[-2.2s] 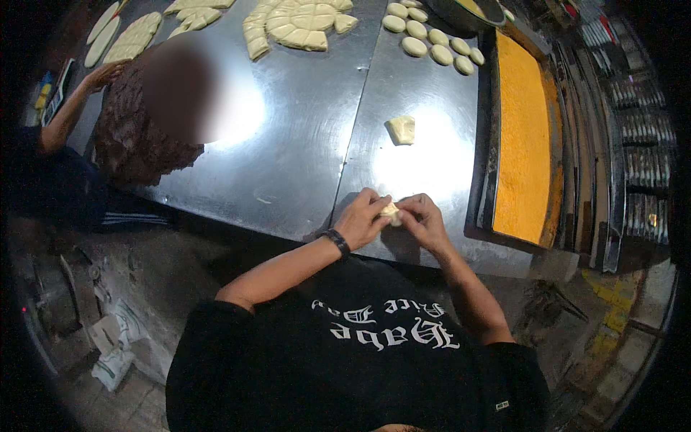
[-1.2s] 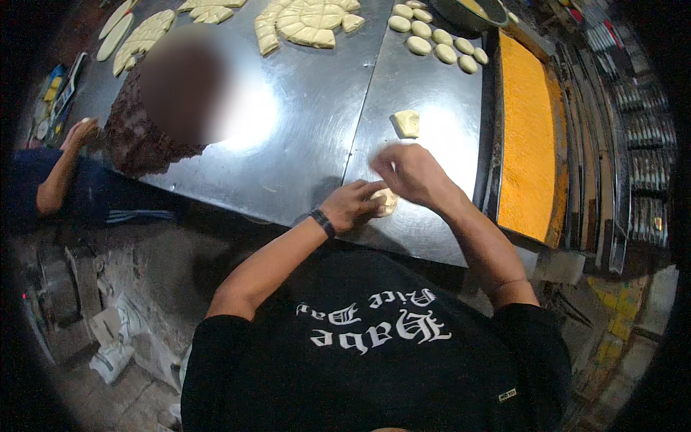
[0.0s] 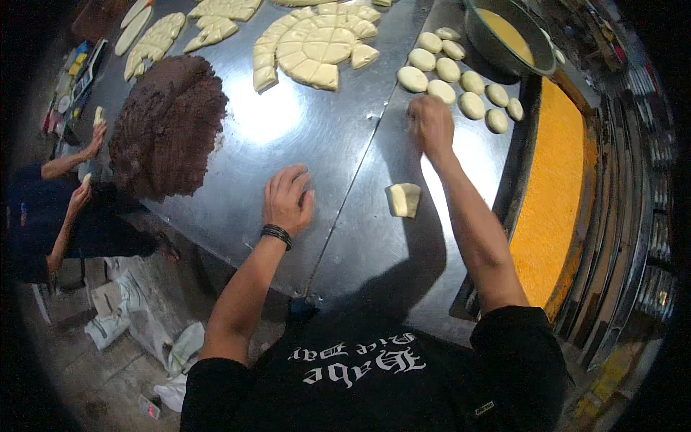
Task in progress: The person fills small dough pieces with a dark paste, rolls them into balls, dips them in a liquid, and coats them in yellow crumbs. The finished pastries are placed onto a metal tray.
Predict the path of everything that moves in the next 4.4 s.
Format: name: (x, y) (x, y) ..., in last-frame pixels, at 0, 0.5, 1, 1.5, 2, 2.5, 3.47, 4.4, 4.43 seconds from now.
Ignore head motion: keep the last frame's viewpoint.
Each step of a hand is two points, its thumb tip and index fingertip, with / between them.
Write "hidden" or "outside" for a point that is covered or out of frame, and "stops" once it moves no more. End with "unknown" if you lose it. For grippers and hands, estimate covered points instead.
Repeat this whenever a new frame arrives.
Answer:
pale dough piece: (404, 200) (381, 201) (367, 257) (401, 230) (279, 243) (245, 178) (317, 197) (297, 221) (302, 218)
small lump of dark paste: hidden hidden hidden hidden (221, 123) (227, 150) hidden hidden hidden
left hand: (307, 191)/(306, 175) (314, 180)/(311, 171) (344, 217)/(348, 245) (395, 237)/(386, 209) (247, 241)/(264, 229) (212, 180)/(225, 171) (257, 182)/(292, 178) (276, 245)/(272, 231) (279, 243)/(275, 229)
right hand: (415, 115)/(412, 111) (381, 200)/(394, 186) (359, 255)/(368, 257) (394, 242)/(403, 232) (228, 118)/(215, 107) (239, 151)/(229, 146) (273, 213)/(272, 195) (288, 231)/(288, 221) (291, 232)/(291, 221)

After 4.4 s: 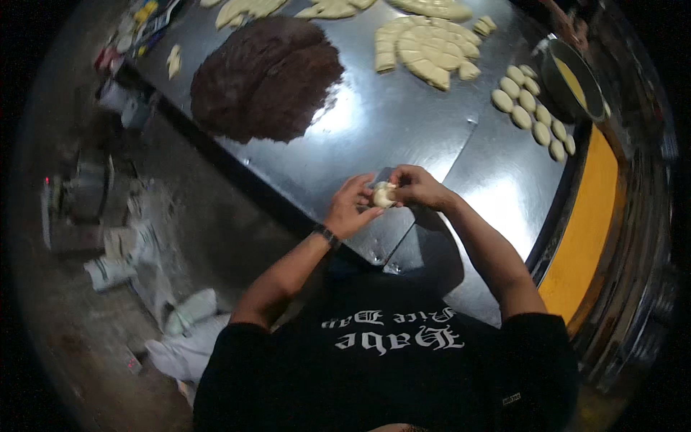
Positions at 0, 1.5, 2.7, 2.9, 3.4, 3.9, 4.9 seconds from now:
pale dough piece: (384, 194) (492, 58) stops
pale dough piece: (469, 71) (469, 71) (469, 71) (469, 71) (468, 74) (452, 176) (366, 152)
left hand: (374, 205)/(373, 191) (354, 184)/(352, 168) (368, 165)/(367, 150) (368, 165)/(365, 150) (379, 169)/(377, 156) (447, 145)/(444, 156) (368, 168)/(359, 154)
right hand: (388, 197)/(389, 187) (473, 181)/(491, 153) (508, 72)/(510, 71) (469, 100)/(470, 99) (468, 75)/(479, 75) (449, 170)/(450, 169) (363, 118)/(371, 116)

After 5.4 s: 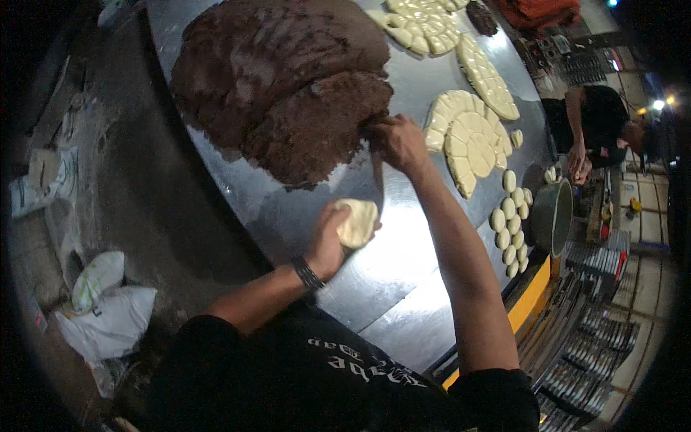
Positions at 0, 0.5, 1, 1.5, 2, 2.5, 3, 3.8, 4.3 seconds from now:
pale dough piece: (355, 221) (348, 226) (290, 261) (381, 269) (404, 285) (405, 302) (419, 346) (412, 337) (412, 336)
small lump of dark paste: (373, 130) (380, 197) (355, 202) (375, 264) (404, 293) hidden hidden hidden hidden
left hand: (345, 208)/(363, 207) (333, 212)/(347, 207) (277, 249)/(292, 239) (372, 244)/(384, 249) (389, 253)/(404, 265) (405, 284)/(411, 294) (431, 337)/(431, 333) (406, 338)/(416, 327) (408, 329)/(414, 325)
right hand: (381, 143)/(374, 131) (403, 193)/(402, 179) (350, 202)/(355, 189) (380, 286)/(393, 268) (395, 317)/(404, 306) (402, 313)/(406, 305) (423, 346)/(425, 339) (409, 338)/(414, 331) (456, 327)/(462, 320)

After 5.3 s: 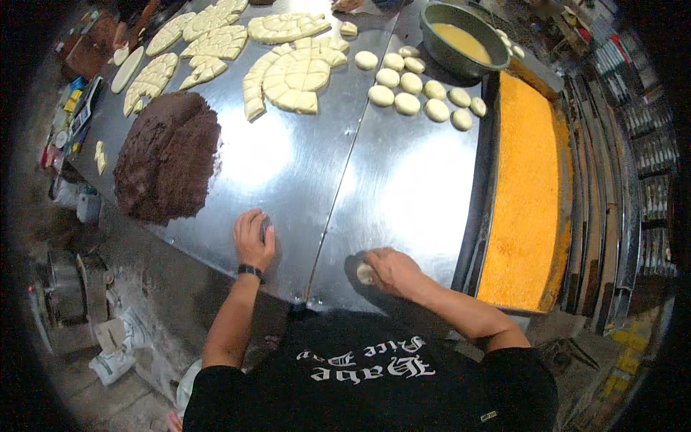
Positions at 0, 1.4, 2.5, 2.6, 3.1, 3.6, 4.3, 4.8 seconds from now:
pale dough piece: (366, 273) (366, 59) stops
pale dough piece: hidden (315, 234) (199, 241) (204, 228) (305, 252) (324, 247) (363, 278) (373, 268)
small lump of dark paste: hidden hidden (220, 188) (217, 199) (303, 250) hidden hidden hidden
left hand: (268, 229)/(263, 216) (282, 213)/(302, 226) (191, 243)/(197, 232) (194, 231)/(200, 221) (290, 248)/(300, 236) (309, 223)/(348, 225) (358, 277)/(364, 273) (372, 266)/(369, 256)
right hand: (369, 272)/(366, 256) (306, 222)/(311, 236) (225, 195)/(226, 191) (219, 198)/(220, 194) (321, 237)/(319, 231) (335, 260)/(332, 241) (366, 275)/(368, 265) (373, 265)/(375, 260)

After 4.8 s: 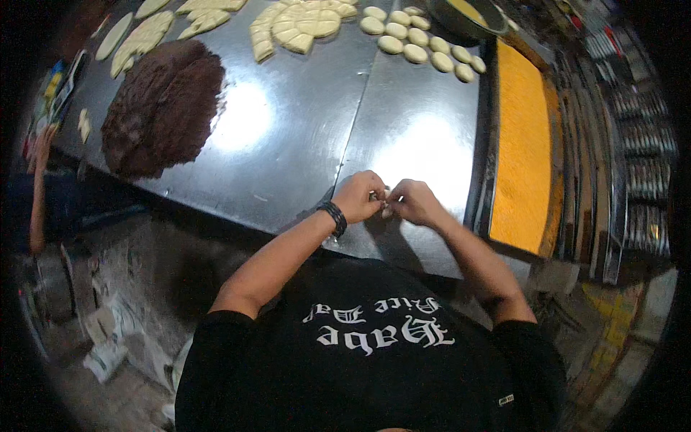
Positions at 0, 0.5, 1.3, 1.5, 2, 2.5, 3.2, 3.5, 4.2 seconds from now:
pale dough piece: (385, 205) (393, 105) outside (383, 3) stops
pale dough piece: hidden hidden (347, 14) (347, 14) (349, 16) (327, 142) (262, 174) (242, 163) (192, 172)
left hand: (383, 204)/(380, 194) (275, 151)/(271, 155) (274, 147)/(266, 140) (276, 148)/(269, 139) (289, 151)/(282, 141) (331, 150)/(314, 131) (223, 177)/(258, 171) (244, 170)/(231, 165) (185, 171)/(189, 158)
right hand: (386, 202)/(388, 197) (356, 181)/(366, 160) outside (382, 22)/(382, 18) (342, 14)/(360, 11) (334, 115)/(323, 130) (272, 163)/(271, 155) (264, 175)/(255, 166) (226, 127)/(227, 125)

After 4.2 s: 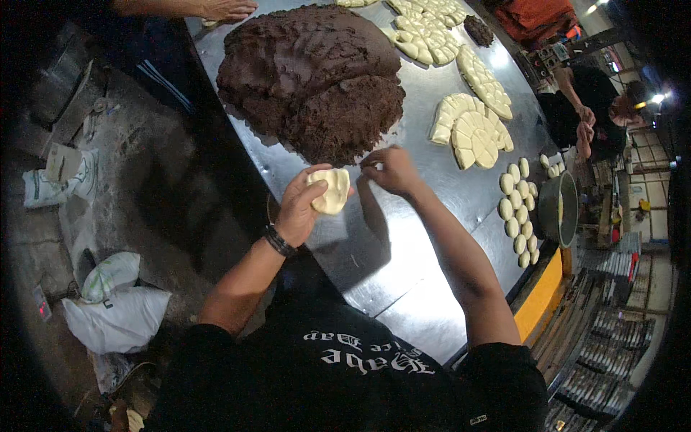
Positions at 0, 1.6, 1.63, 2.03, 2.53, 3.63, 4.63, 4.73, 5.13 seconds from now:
pale dough piece: (329, 190) (423, 331) (423, 331) (431, 325) (430, 322) (532, 242) (525, 153) stops
pale dough piece: hidden (513, 153) (513, 153) (513, 153) (513, 153) (513, 153) (503, 144) (506, 143) (497, 224)
left hand: (324, 184)/(332, 171) (420, 325)/(425, 320) (420, 323)/(425, 320) (427, 328)/(438, 317) (424, 318)/(432, 317) (397, 209)/(402, 195) (405, 226)/(411, 210) (408, 230)/(413, 213) (422, 214)/(421, 208)
right hand: (374, 170)/(373, 167) (420, 337)/(427, 333) (419, 336)/(427, 332) (428, 327)/(432, 319) (482, 309)/(486, 301) (534, 252)/(543, 242) (503, 143)/(506, 154) (505, 145)/(512, 153) (496, 226)/(496, 222)

